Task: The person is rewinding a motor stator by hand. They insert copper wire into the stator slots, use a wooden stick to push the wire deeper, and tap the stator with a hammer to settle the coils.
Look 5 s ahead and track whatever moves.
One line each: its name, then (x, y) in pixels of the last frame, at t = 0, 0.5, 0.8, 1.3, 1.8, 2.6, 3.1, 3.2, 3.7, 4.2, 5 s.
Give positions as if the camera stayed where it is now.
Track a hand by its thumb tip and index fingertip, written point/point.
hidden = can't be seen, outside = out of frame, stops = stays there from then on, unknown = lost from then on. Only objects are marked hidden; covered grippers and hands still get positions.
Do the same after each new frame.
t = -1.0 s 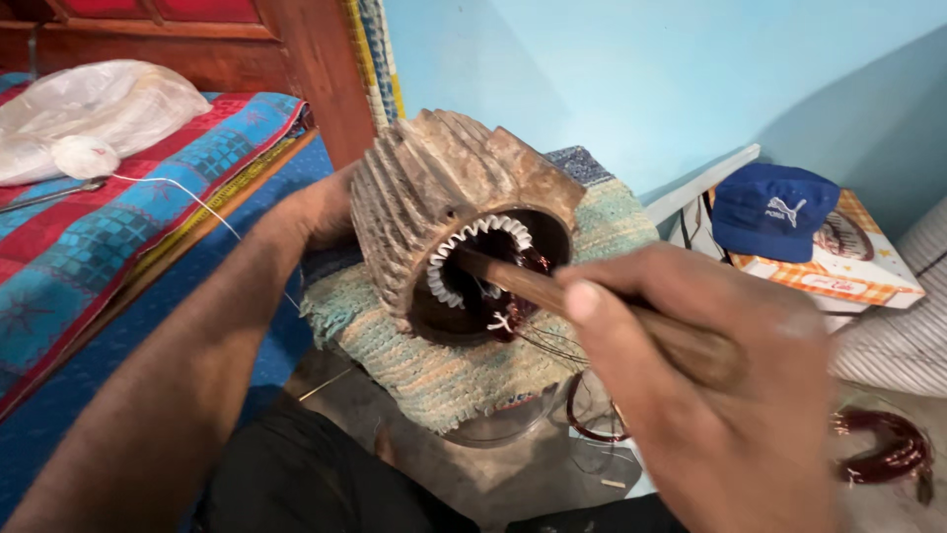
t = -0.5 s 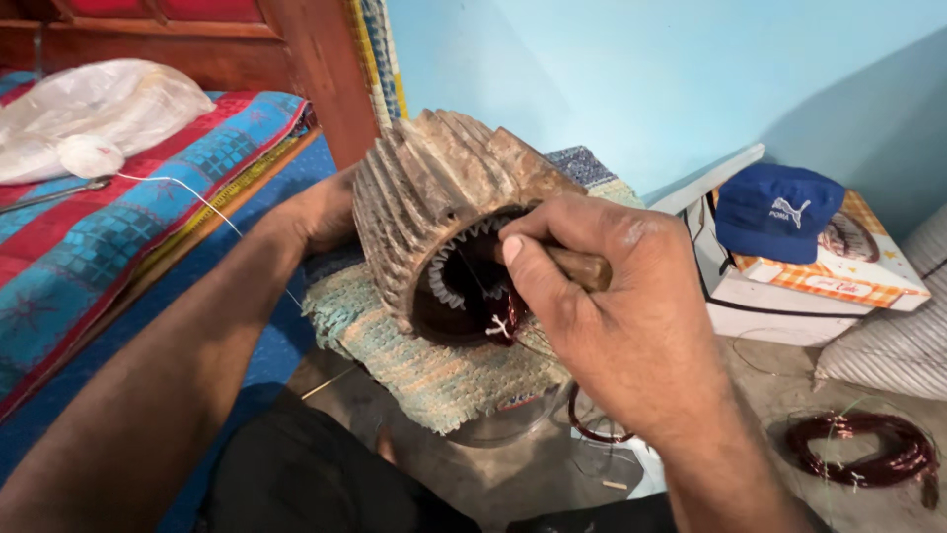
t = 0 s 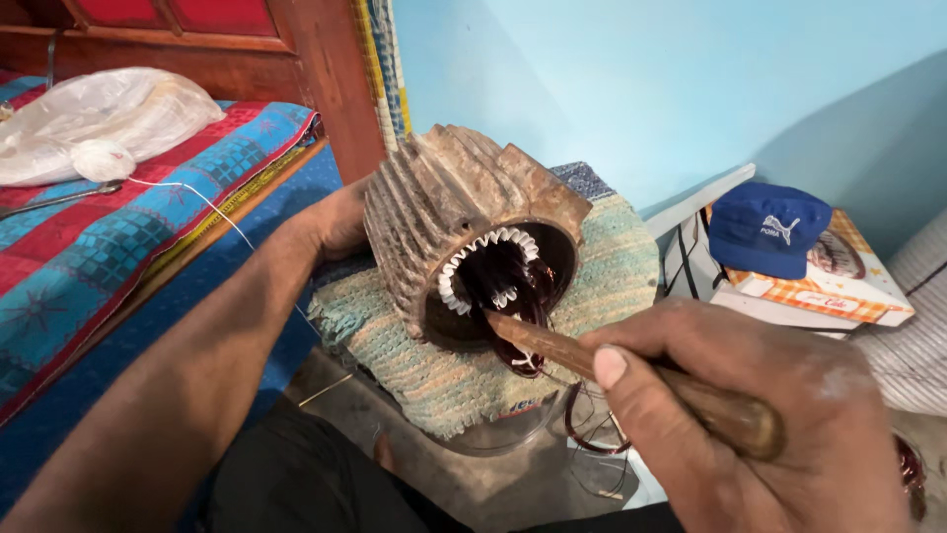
wooden stick: (621, 376) (549, 281) (584, 320) (647, 398) (574, 308) (552, 282) (643, 376) (590, 320) (567, 270) (562, 275) (688, 358)
left hand: (426, 210)/(444, 180) (426, 218)/(440, 190) (428, 217)/(445, 188) (420, 214)/(438, 187) (418, 217)/(431, 186) (423, 214)/(443, 183) (425, 214)/(443, 185) (426, 216)/(444, 189) (426, 204)/(443, 198) stops
right hand: (639, 363)/(631, 363) (533, 274)/(525, 277) (565, 310)/(551, 312) (662, 395)/(648, 373) (570, 303)/(562, 297) (538, 274)/(529, 278) (624, 340)/(606, 321) (574, 298)/(564, 284) (563, 243)/(547, 266) (562, 258)/(547, 280) (664, 324)/(643, 321)

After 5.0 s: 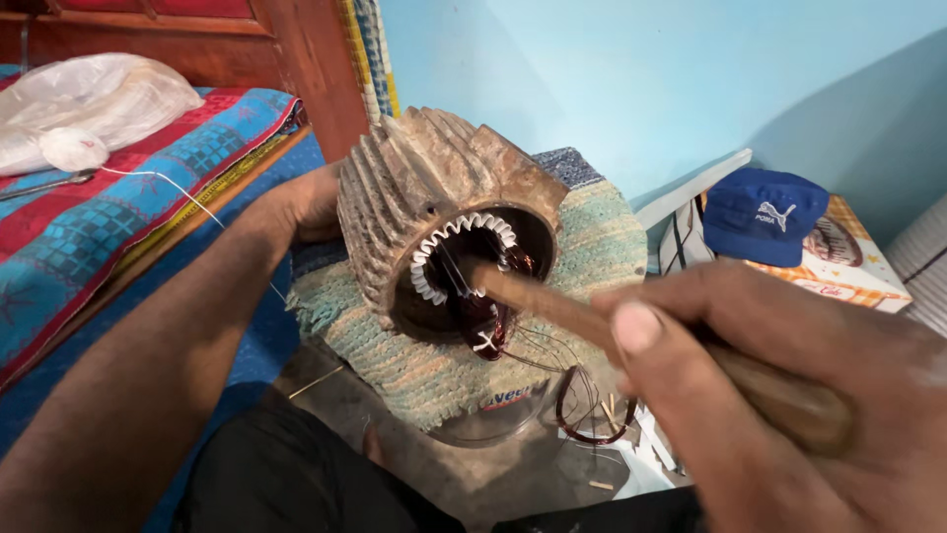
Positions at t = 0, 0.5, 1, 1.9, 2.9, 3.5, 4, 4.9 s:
wooden stick: (651, 348) (510, 266) (600, 395) (610, 362) (518, 272) (592, 345) (589, 321) (632, 341)
right hand: (625, 311)/(608, 309) (490, 257)/(484, 268) (607, 384)/(599, 374) (576, 316)/(577, 327) (508, 248)/(495, 255) (590, 339)/(589, 334) (608, 312)/(589, 310) (614, 300)/(597, 296)

